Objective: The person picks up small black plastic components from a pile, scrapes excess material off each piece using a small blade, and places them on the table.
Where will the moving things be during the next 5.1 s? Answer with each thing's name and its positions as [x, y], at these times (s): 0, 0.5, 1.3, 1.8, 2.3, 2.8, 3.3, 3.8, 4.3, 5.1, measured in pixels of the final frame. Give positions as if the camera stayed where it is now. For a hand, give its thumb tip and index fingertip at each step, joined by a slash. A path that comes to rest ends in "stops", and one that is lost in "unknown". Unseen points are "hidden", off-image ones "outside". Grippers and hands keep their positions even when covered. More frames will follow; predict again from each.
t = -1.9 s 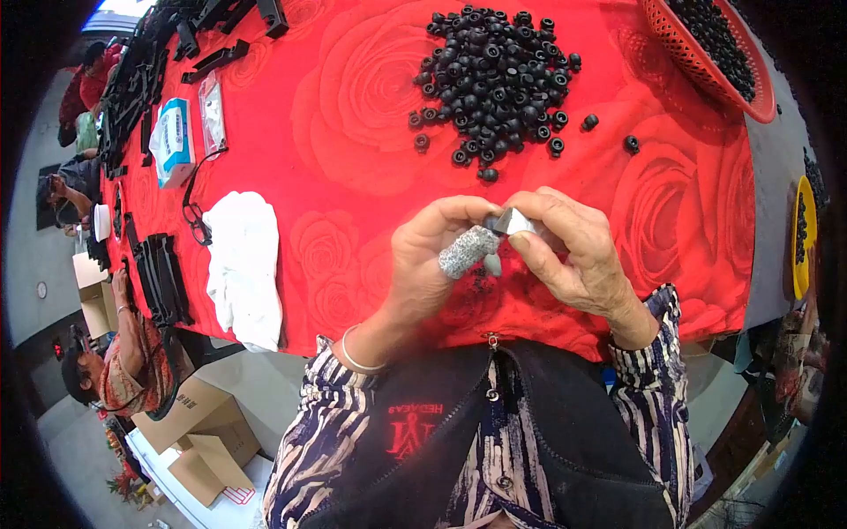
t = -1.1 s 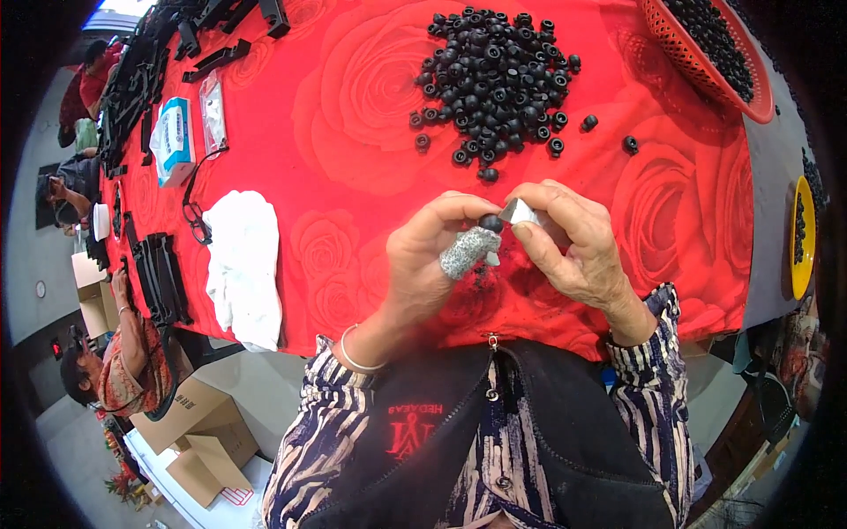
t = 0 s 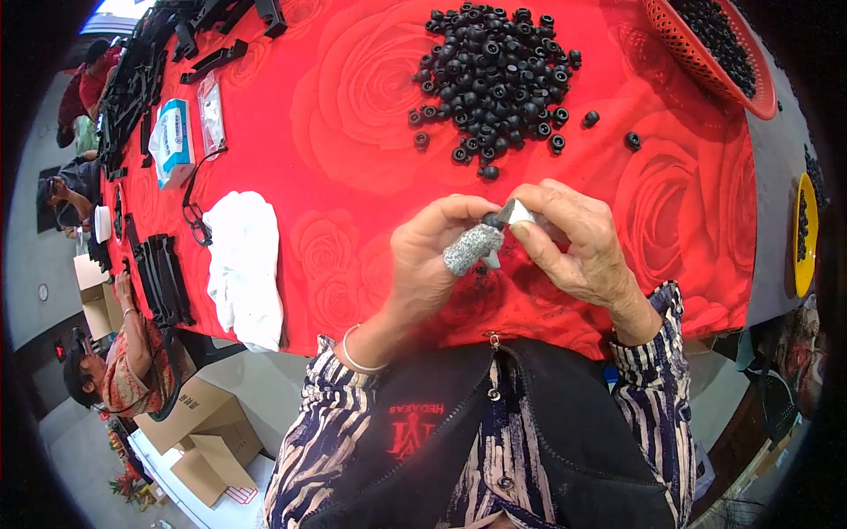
small blade with white taped handle: [517, 213] [511, 220] [515, 242] [528, 214] [518, 214] [512, 210] [535, 208] [530, 240] [542, 281] [554, 267]
small black plastic cap: [492, 220] [488, 215] [495, 219] [401, 196] hidden hidden hidden [404, 196] stops
small black plastic cap: [421, 138] [421, 138] [421, 138] [421, 138] [423, 130] [426, 123] [504, 199] [514, 221] [507, 238] [500, 231]
left hand: [490, 238]/[490, 207] [483, 229]/[487, 204] [478, 218]/[482, 196] [402, 203]/[392, 185] [429, 142]/[418, 132] [429, 129]/[419, 112] [481, 187]/[495, 176] [484, 212]/[506, 201] [492, 237]/[515, 223] [498, 254]/[497, 213]
right hand: [519, 231]/[517, 203] [512, 234]/[509, 213] [516, 246]/[498, 204] [518, 223]/[509, 195] [517, 219]/[509, 193] [514, 222]/[507, 195] [515, 219]/[517, 181] [518, 235]/[515, 201] [515, 251]/[517, 234] [529, 240]/[523, 220]

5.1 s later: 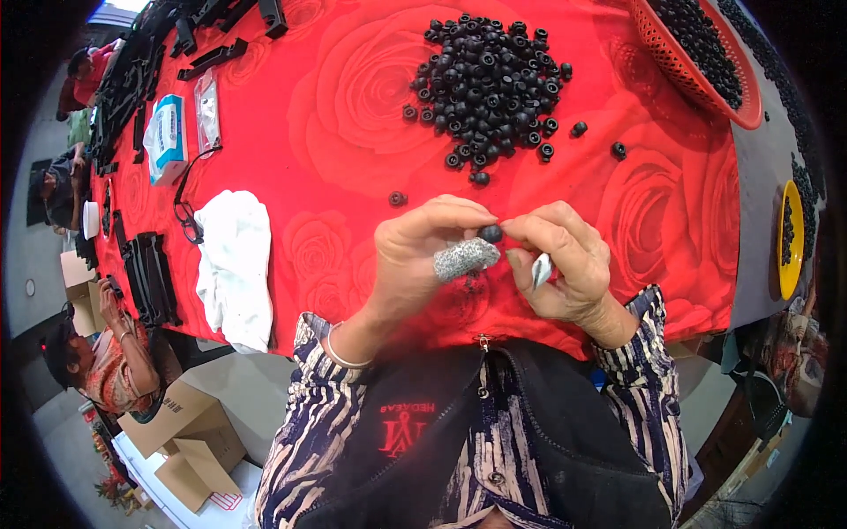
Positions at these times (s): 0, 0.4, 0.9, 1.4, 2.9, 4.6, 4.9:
small blade with white taped handle: [541, 270] [532, 279] [533, 270] [533, 276] [527, 276] [525, 289] [531, 275]
left hand: [487, 256]/[487, 217] [474, 236]/[484, 213] [480, 232]/[502, 222] [477, 234]/[497, 220] [472, 231]/[496, 224] [484, 244]/[484, 214] [486, 245]/[479, 216]
right hand: [517, 244]/[513, 224] [508, 254]/[506, 215] [502, 254]/[498, 215] [501, 245]/[505, 219] [501, 248]/[502, 221] [503, 263]/[500, 221] [501, 268]/[501, 212]

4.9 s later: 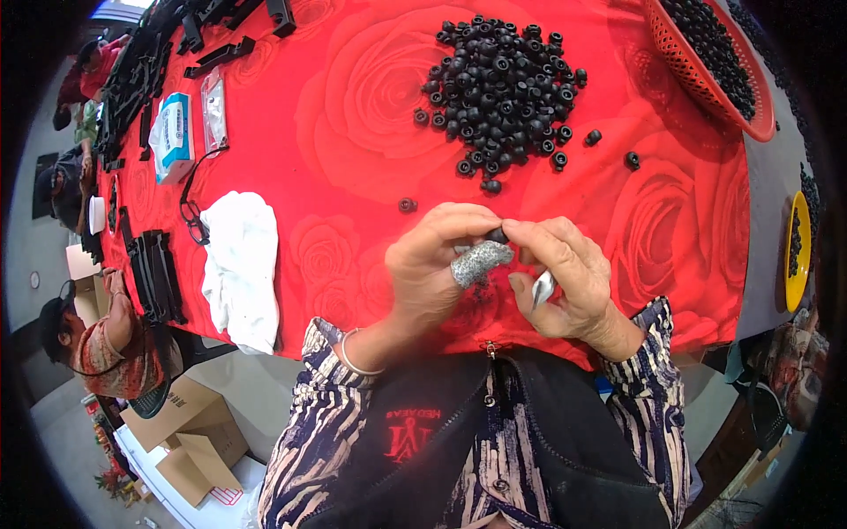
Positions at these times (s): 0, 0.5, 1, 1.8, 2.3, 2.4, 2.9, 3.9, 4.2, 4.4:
small blade with white taped handle: [543, 287] [535, 280] [535, 249] [539, 246] [542, 245] [539, 242] [548, 247] [550, 287] [545, 297] [544, 298]
small black plastic cap: [496, 237] [499, 232] [430, 192] [371, 203] stops
small black plastic cap: [464, 168] [464, 168] [464, 168] [463, 168] [524, 220] [523, 220] [522, 233] [513, 248] [510, 243] [512, 238]
left hand: [497, 255]/[492, 225] [495, 246]/[487, 218] [427, 199]/[420, 185] [469, 175]/[461, 156] [503, 209]/[517, 198] [503, 209]/[520, 200] [502, 225]/[519, 211] [495, 247]/[515, 236] [491, 246]/[510, 229] [491, 242]/[510, 223]
right hand: [512, 278]/[514, 223] [511, 274]/[512, 218] [525, 249]/[519, 208] unknown

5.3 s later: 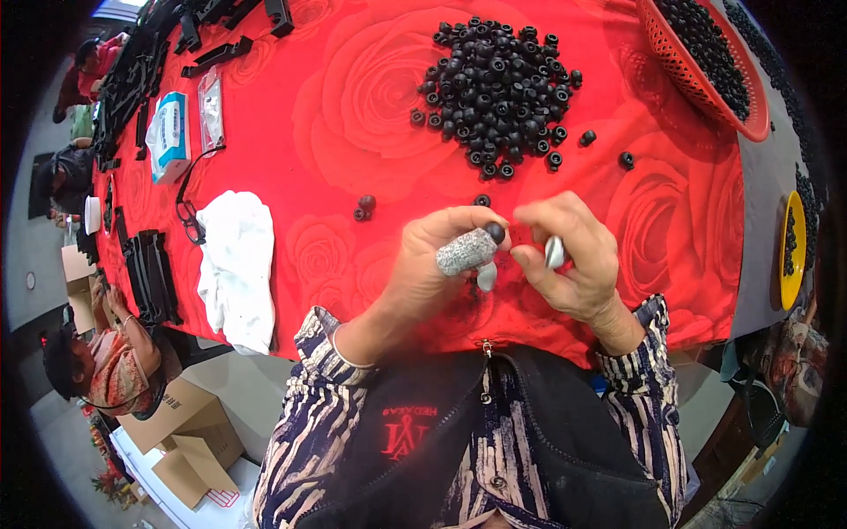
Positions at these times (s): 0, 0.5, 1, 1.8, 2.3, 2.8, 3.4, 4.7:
small blade with white taped handle: [555, 251] [524, 224] [519, 224] [520, 215] [520, 219] [519, 221] [518, 221] [543, 204]
right hand: [516, 252]/[525, 211] [521, 240]/[519, 212] [516, 243]/[518, 210] [518, 231]/[517, 206] [519, 232]/[516, 205] [516, 239]/[515, 209] [517, 235]/[516, 208] [532, 225]/[532, 198]

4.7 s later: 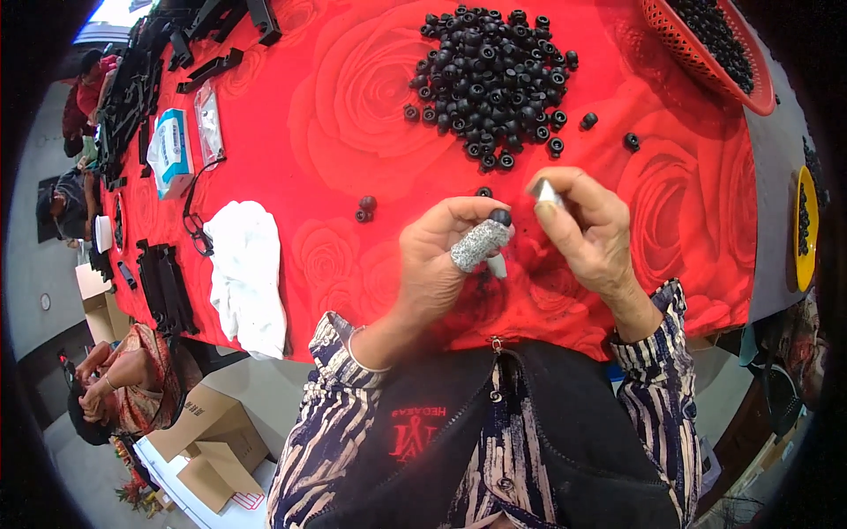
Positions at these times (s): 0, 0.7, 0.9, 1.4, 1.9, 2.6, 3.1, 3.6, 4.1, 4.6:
small blade with white taped handle: [545, 193] [516, 246] [516, 239] [539, 213] [548, 186] [529, 228] [537, 248] [535, 272] [552, 246] [527, 210]
small black plastic cap: [500, 217] [497, 206] [495, 204] [382, 196] [320, 233] stops
small black plastic cap: [484, 193] [484, 193] [484, 193] [484, 193] [484, 193] [513, 225] [513, 244] [508, 221] [503, 219] [499, 222]
left hand: [491, 229]/[494, 208] [479, 211]/[486, 190] [480, 208]/[486, 187] [394, 204]/[378, 190] [464, 200]/[449, 178] [493, 212]/[495, 200] [493, 244]/[510, 236] [491, 232]/[503, 209] [492, 230]/[501, 205] [490, 234]/[495, 203]
right hand: [535, 215]/[534, 188] [520, 249]/[509, 206] [519, 243]/[506, 195] [535, 220]/[524, 186] [539, 196]/[539, 166] [524, 230]/[515, 201] [518, 252]/[505, 229] [519, 238]/[515, 218] [521, 242]/[522, 202] [531, 224]/[522, 196]

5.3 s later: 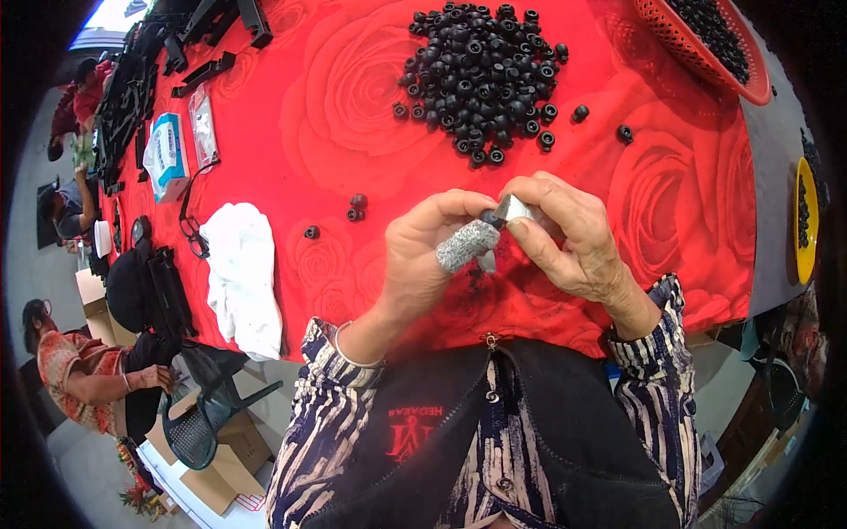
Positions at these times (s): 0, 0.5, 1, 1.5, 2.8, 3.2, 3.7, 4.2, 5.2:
small blade with white taped handle: [513, 209] [513, 208] [507, 214] [519, 227] [514, 205] [515, 204] [513, 208] [514, 205] [512, 229]
small black plastic cap: [491, 218] [491, 217] [486, 210] [495, 212] [491, 213] [490, 212] [489, 211] [490, 213] [495, 198]

